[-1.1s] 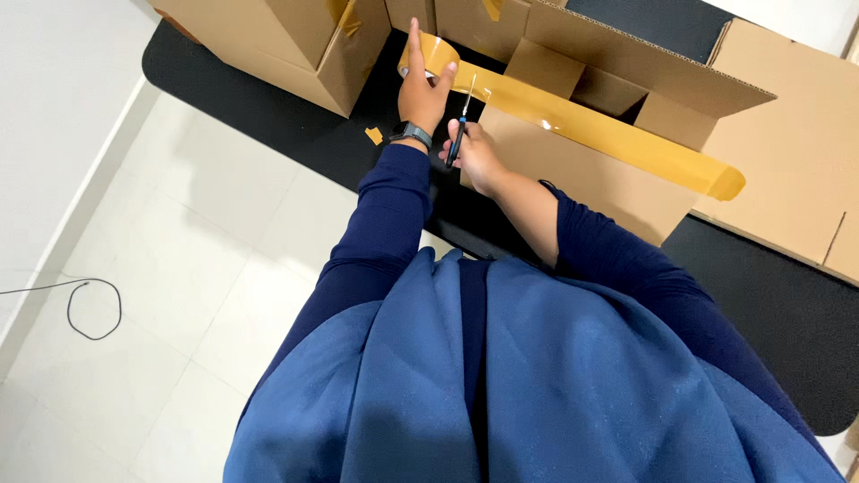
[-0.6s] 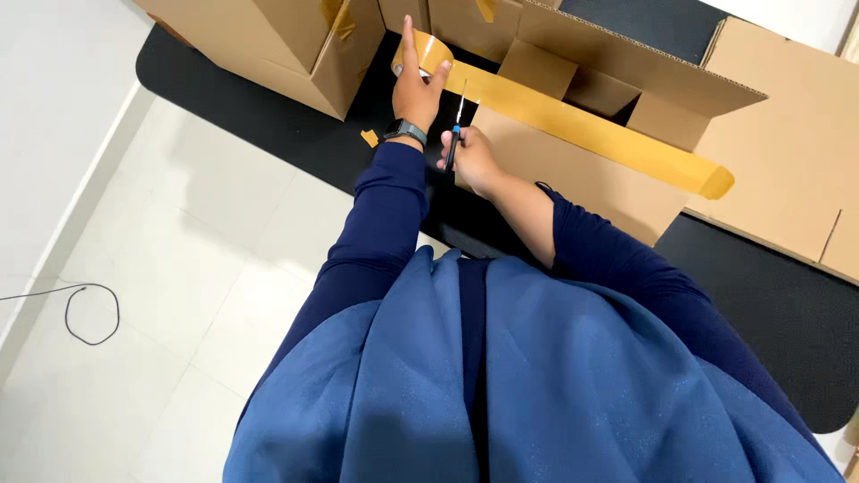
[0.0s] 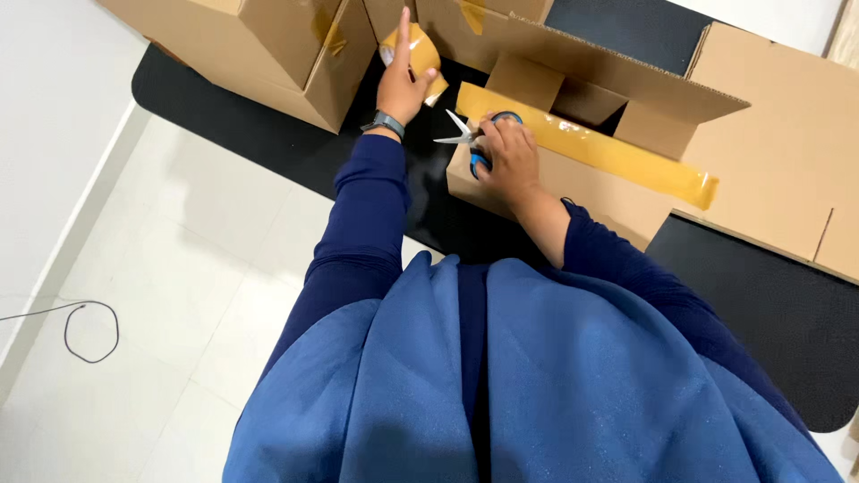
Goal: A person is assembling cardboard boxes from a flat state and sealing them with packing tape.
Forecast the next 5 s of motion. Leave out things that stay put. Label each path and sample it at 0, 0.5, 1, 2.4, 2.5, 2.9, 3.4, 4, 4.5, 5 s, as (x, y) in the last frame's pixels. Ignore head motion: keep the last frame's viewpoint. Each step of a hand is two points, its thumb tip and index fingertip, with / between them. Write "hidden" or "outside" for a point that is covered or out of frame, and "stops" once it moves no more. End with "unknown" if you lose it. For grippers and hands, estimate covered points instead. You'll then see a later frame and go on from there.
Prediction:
roll of yellow-brown packing tape: (411, 54) (418, 63) (621, 125) (769, 251) (723, 269) (693, 259) hidden hidden hidden hidden
blue and black scissors: (475, 137) (515, 164) (700, 185) (743, 240) (702, 256) (663, 249) (650, 256) stops
small cardboard box: (574, 141) (574, 141) (574, 141) (574, 141) (574, 141) (574, 141) (587, 150) (579, 159) (576, 151) (574, 150)
left hand: (429, 68)/(402, 12) (433, 78)/(379, 28) (622, 158)/(601, 79) (571, 124)/(548, 81) (501, 113)/(458, 79) (459, 110)/(419, 79) (569, 109)/(574, 15) (544, 146)/(545, 112) (516, 123)/(531, 95) (522, 116)/(531, 97)
right hand: (480, 164)/(482, 122) (497, 178)/(518, 144) (677, 187)/(704, 174) (728, 239)/(741, 250) (694, 254)/(706, 261) (658, 254)/(669, 258) (703, 114)/(720, 84) (615, 188)/(630, 157) (639, 177)/(654, 159) (636, 175)/(651, 156)

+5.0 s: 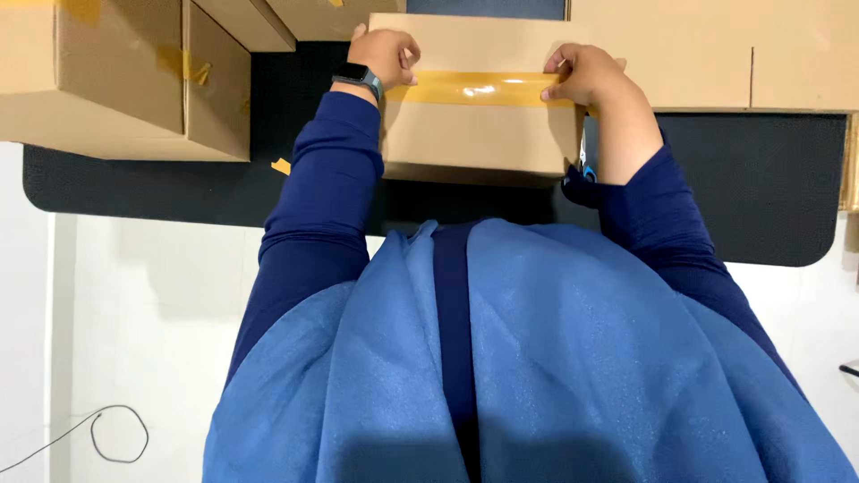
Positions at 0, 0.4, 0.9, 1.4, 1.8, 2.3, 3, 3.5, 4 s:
small cardboard box: (476, 97) (477, 96) (472, 95) (484, 100) (488, 98) (495, 101) (490, 102) (488, 105) (486, 107)
strip of yellow-brown tape: (476, 89) (477, 87) (472, 92) (485, 98) (491, 97) (496, 98) (497, 103) (488, 104) (485, 105)
left hand: (413, 81)/(413, 58) (411, 76)/(419, 55) (456, 115)/(464, 90) (470, 125)/(480, 94) (472, 127)/(482, 96) (475, 128)/(484, 95) (474, 130)/(482, 98) (470, 129)/(478, 94) (432, 90)/(374, 64)
right hand: (543, 100)/(550, 75) (544, 95)/(552, 76) (540, 91)/(566, 69) (586, 87)/(599, 98) (625, 92)/(624, 89) (605, 120)/(613, 122) (642, 101)/(627, 106) (606, 91)/(605, 102) (591, 97)/(593, 107)

